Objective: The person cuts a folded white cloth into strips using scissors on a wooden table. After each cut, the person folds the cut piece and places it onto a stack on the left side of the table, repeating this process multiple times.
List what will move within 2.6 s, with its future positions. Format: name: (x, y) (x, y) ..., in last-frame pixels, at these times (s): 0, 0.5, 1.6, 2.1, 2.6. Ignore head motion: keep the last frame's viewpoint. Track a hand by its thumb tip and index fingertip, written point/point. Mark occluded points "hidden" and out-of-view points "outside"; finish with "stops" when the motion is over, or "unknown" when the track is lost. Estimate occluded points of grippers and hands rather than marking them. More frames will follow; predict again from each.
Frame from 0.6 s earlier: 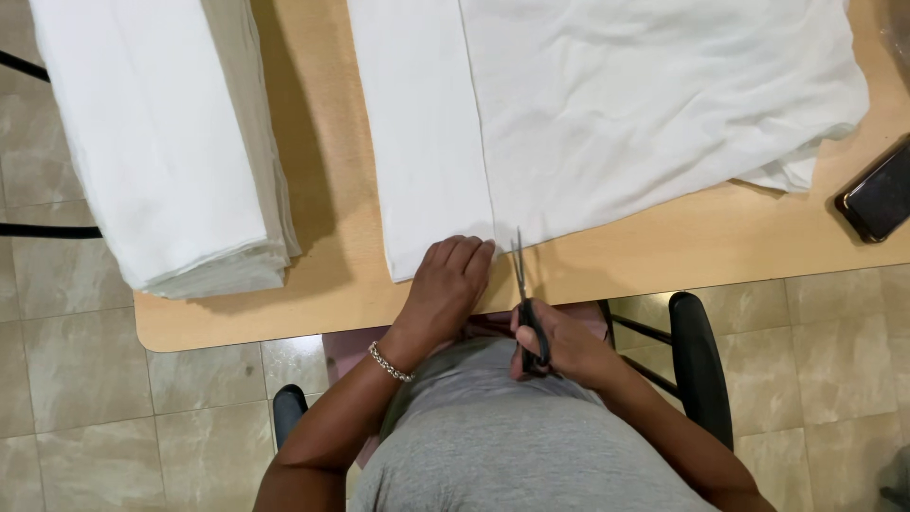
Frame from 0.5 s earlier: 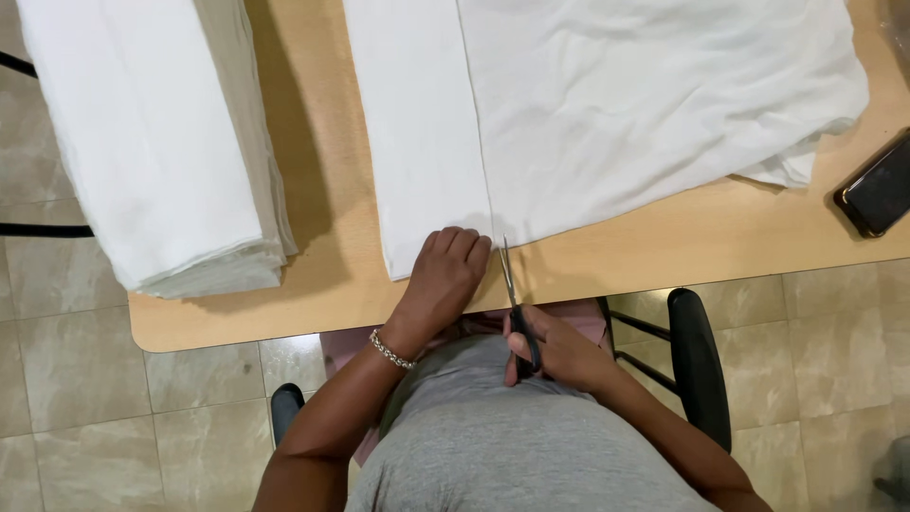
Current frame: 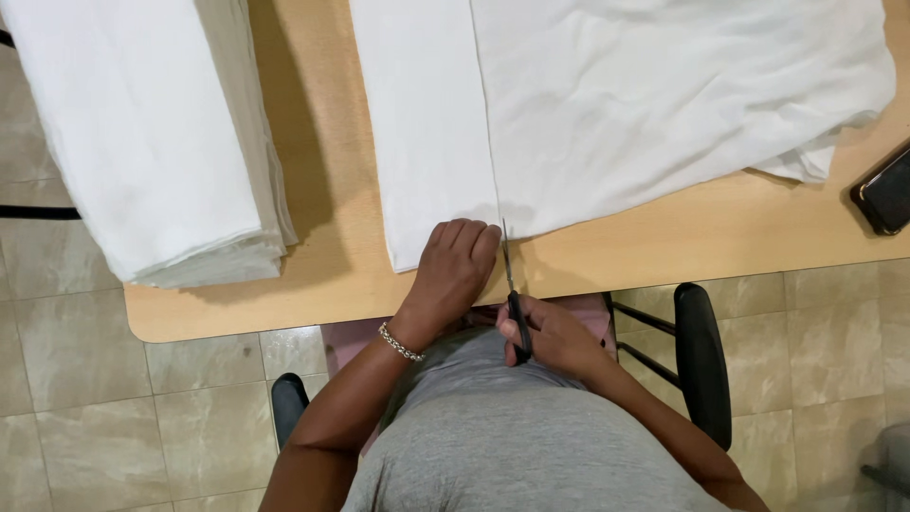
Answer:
black-handled scissors: (513, 300) (515, 292) (517, 294) (514, 281) (516, 270)
left hand: (488, 245)/(492, 234) (497, 244)/(493, 242) (478, 218)/(489, 222) (477, 225)/(490, 232) (480, 228)/(491, 241)
right hand: (498, 320)/(497, 325) (496, 304)/(502, 324) (493, 307)/(504, 334) (491, 289)/(503, 325) (493, 278)/(507, 318)

